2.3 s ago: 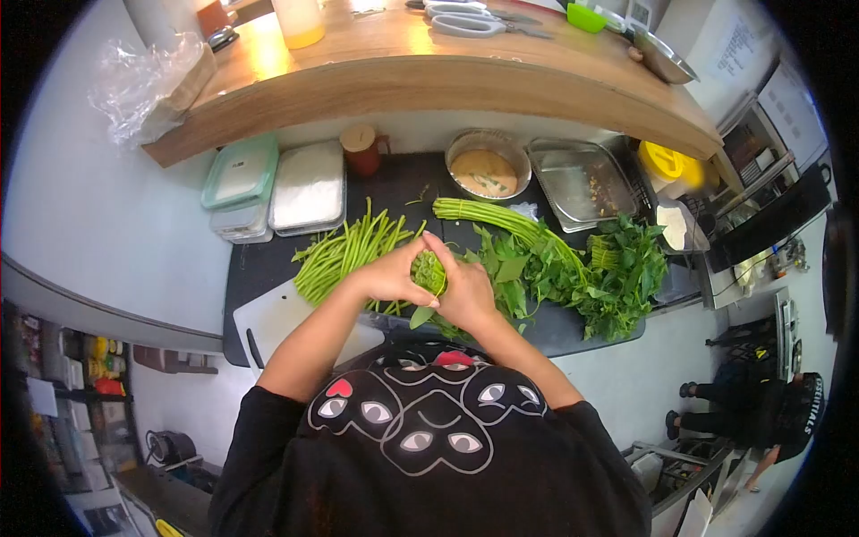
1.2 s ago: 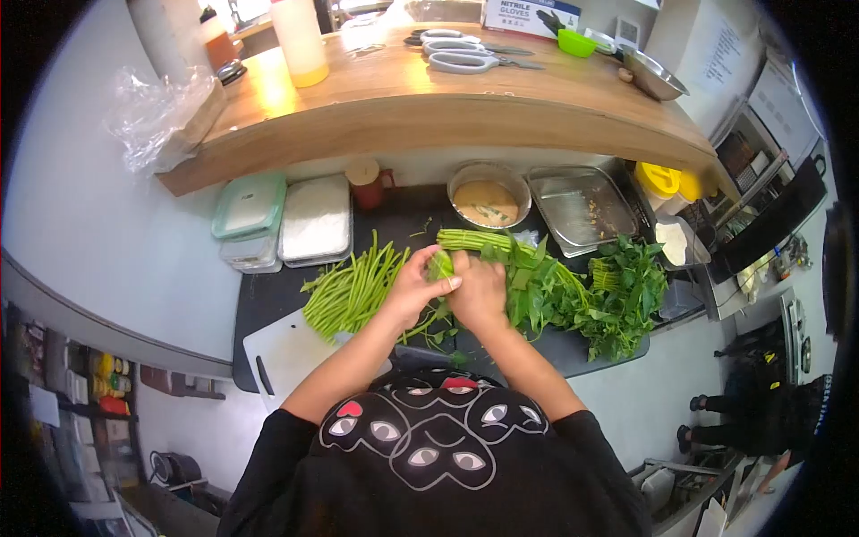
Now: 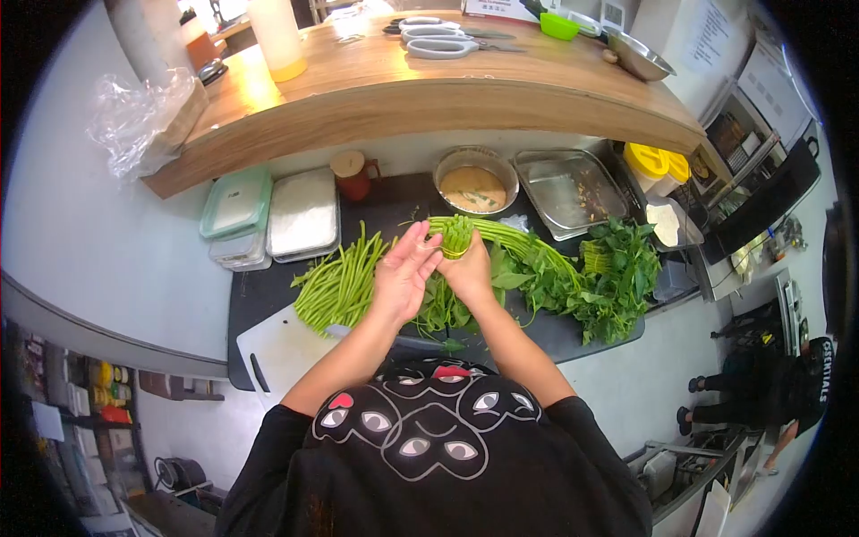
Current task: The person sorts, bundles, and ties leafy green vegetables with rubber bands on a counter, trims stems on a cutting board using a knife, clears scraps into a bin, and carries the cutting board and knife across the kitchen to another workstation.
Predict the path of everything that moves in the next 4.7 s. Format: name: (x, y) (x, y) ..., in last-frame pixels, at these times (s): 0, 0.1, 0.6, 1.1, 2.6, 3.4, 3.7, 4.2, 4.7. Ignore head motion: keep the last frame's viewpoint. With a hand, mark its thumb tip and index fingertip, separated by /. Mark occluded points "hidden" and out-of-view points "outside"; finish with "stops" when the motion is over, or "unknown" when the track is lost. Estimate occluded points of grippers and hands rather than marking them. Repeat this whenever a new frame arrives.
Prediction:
short trimmed bunch of leafy greens: (459, 285) (458, 286) (483, 273) (473, 287) (467, 301) (599, 344) (611, 339) (610, 275) (556, 284)
long-stemmed bunch of leafy greens: (530, 250) (530, 250) (530, 250) (530, 250) (530, 250) (530, 247) (532, 251) (493, 249) (404, 253)
yellow rubber band: (455, 255) (454, 256) hidden hidden (426, 282) (578, 320) (598, 315) (595, 251) hidden
left hand: (419, 245)/(419, 223) (424, 247)/(421, 227) (428, 252)/(420, 247) (429, 263)/(426, 265) (426, 266)/(422, 265) (446, 244)/(449, 216) (453, 243)/(456, 221) (362, 234)/(368, 212) (266, 310)/(255, 288)
right hand: (435, 253)/(455, 231) (436, 258)/(458, 235) (445, 268)/(447, 255) (437, 274)/(438, 270) (438, 325)/(444, 265) (585, 351)/(591, 322) (602, 339)/(608, 314) (599, 277)/(611, 253) (512, 239)/(520, 219)

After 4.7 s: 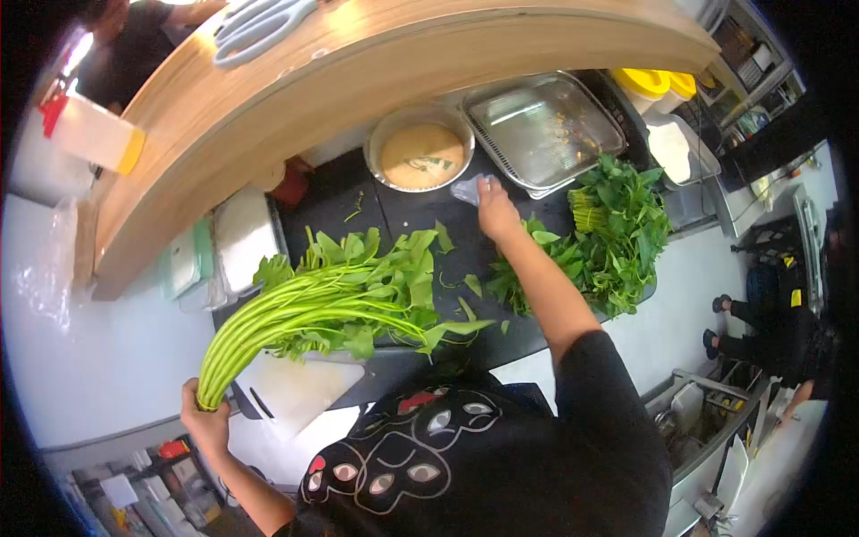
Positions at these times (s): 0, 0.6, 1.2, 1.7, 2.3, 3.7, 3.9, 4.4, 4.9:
long-stemmed bunch of leafy greens: (329, 295) (267, 337) (263, 336) (356, 310) (364, 380) stops
small clear plastic bag of white powder: (468, 189) (384, 246) (375, 265) (412, 238) (328, 341) (318, 354) (315, 354) (307, 362) (312, 366)
left hand: (220, 397)/(203, 383) (212, 452)/(194, 442) (206, 449)/(190, 439) (276, 383)/(260, 365) (329, 317)/(321, 307) (276, 337)/(307, 349) (281, 342)/(310, 343) (304, 347)/(314, 340) (294, 349)/(319, 355)
right hand: (479, 209)/(483, 182) (393, 243)/(385, 244) (386, 264)/(379, 249) (431, 230)/(431, 224) (355, 358)/(348, 321) (366, 322)/(384, 336) (362, 331)/(374, 338) (350, 350)/(361, 344) (346, 349)/(364, 360)

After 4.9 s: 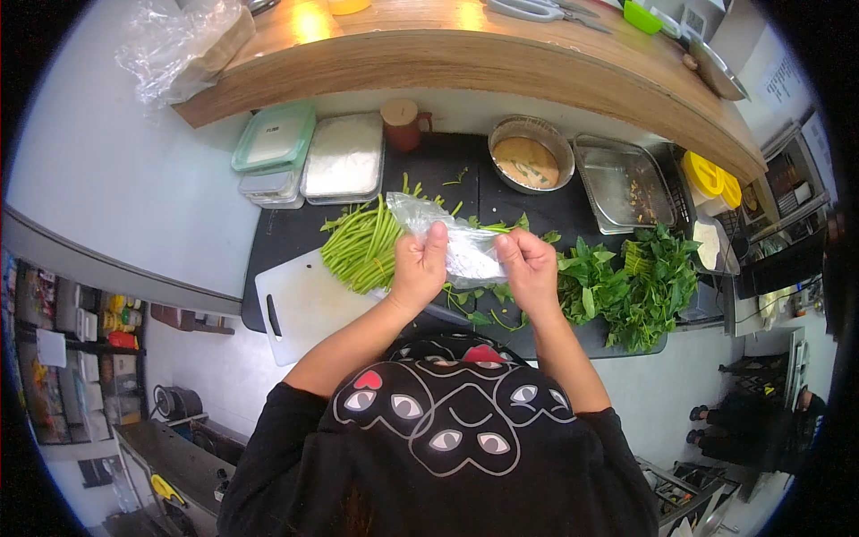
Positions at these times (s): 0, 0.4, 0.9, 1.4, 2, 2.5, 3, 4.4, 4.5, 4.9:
small clear plastic bag of white powder: (456, 244) (458, 232) (458, 241) (467, 248) (591, 188) (699, 201) (642, 184) (230, 272) (220, 297) (202, 443)
left hand: (441, 226)/(449, 246) (461, 244)/(469, 233) (442, 224)/(469, 246) (441, 223)/(461, 248) (425, 221)/(433, 229) (356, 243)/(358, 249) (354, 251)/(356, 252) (227, 293)/(226, 289) (222, 319)/(220, 315) (210, 459)/(207, 457)
right hand: (498, 240)/(499, 261) (489, 244)/(493, 250) (486, 247)/(489, 261) (495, 237)/(493, 262) (613, 229)/(621, 212) (702, 237)/(710, 231) (652, 210)/(659, 202) (420, 274)/(420, 267) (385, 285)/(384, 278) (271, 359)/(266, 357)

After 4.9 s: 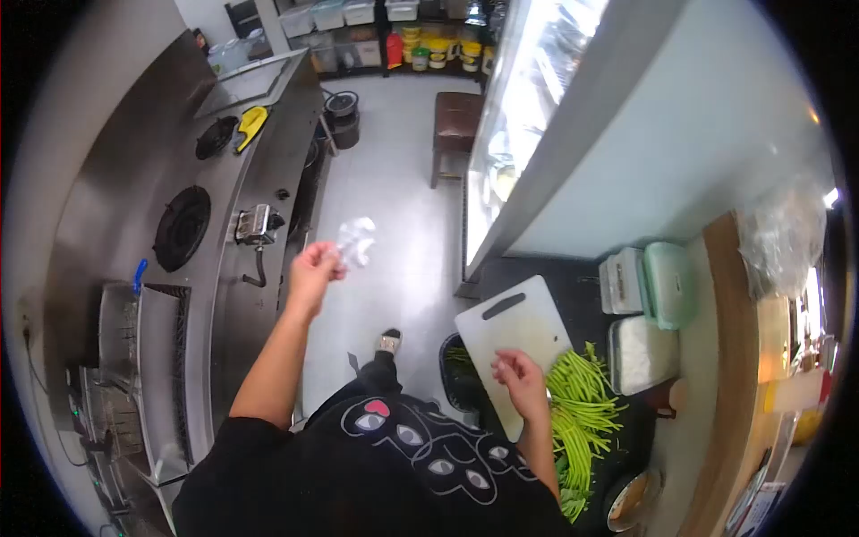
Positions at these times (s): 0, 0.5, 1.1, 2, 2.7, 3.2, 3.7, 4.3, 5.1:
small clear plastic bag of white powder: (356, 242) (291, 160) (343, 58) outside outside outside hidden hidden hidden
left hand: (337, 255)/(337, 247) (273, 170)/(276, 169) (329, 60)/(331, 61) outside outside outside outside outside (448, 39)/(448, 39)
right hand: (499, 366)/(498, 354) (373, 189)/(370, 184) outside outside outside outside outside outside (375, 8)/(381, 8)

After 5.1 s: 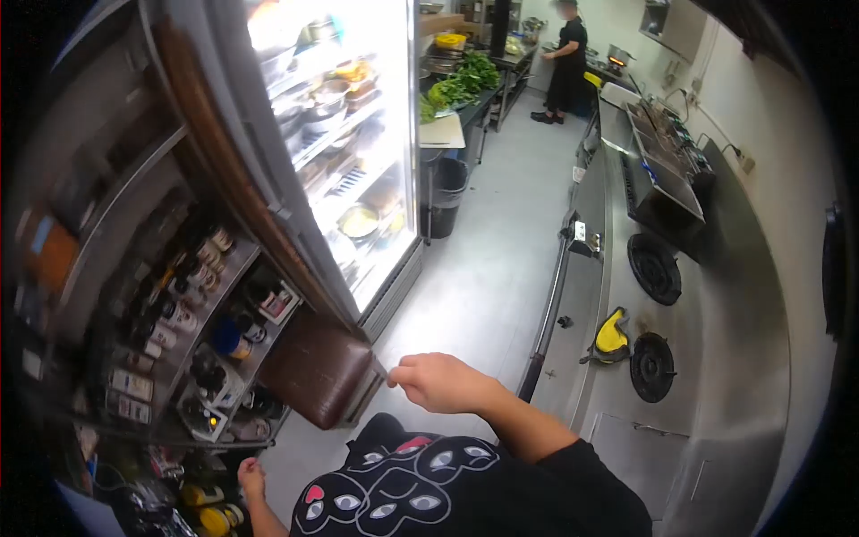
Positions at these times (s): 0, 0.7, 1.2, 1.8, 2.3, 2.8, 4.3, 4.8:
left hand: (256, 464)/(256, 463) (423, 231)/(421, 230) (476, 148)/(474, 148) (436, 92)/(436, 92) (442, 93)/(437, 96) (446, 86)/(444, 87) (397, 131)/(390, 130) (412, 109)/(391, 117)
right hand: (411, 387)/(397, 384) (533, 217)/(529, 214) (581, 159)/(579, 158) (540, 95)/(538, 94) (518, 77)/(516, 77) (454, 87)/(451, 96) (442, 89)/(441, 94) (442, 92)/(439, 89)

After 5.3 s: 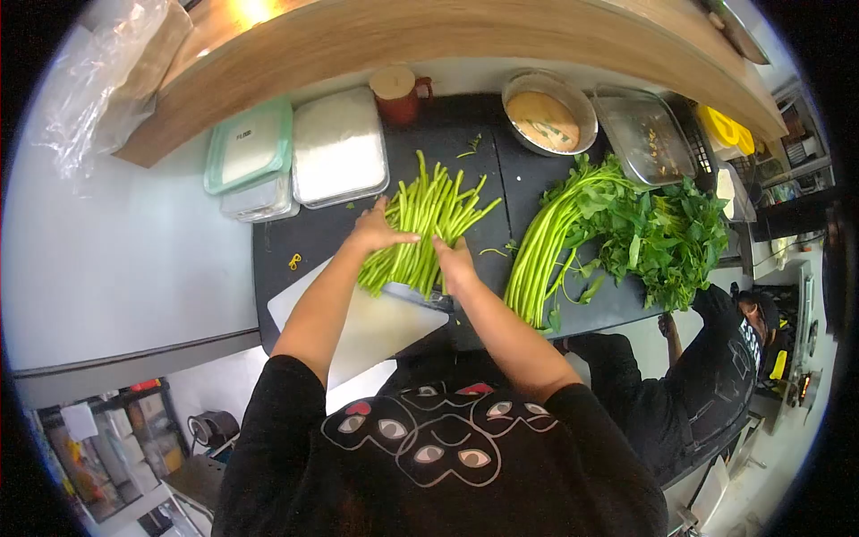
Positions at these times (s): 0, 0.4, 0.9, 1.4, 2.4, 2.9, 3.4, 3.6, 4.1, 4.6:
pile of cut green stems: (423, 228) (424, 215) (423, 180) (427, 191) (456, 382) (415, 415) hidden hidden hidden hidden
single cut green stem: hidden hidden hidden hidden (381, 208) (381, 208) (381, 208) (381, 208) (381, 208) (380, 190)
left hand: (416, 243)/(381, 198) (422, 236)/(411, 207) (422, 209)/(402, 168) (436, 225)/(404, 171) (490, 394)/(459, 371) (438, 417)/(420, 414) (389, 333)/(383, 327) (387, 332)/(382, 325) (369, 299)/(369, 300) (362, 226)/(360, 226)
right hand: (437, 235)/(448, 235) (442, 210)/(434, 213) (436, 183)/(431, 174) (452, 191)/(438, 181) (477, 383)/(473, 348) (421, 411)/(419, 404) (424, 321)/(430, 313) (447, 347)/(450, 335) (531, 400)/(535, 395) (531, 420)/(535, 415)

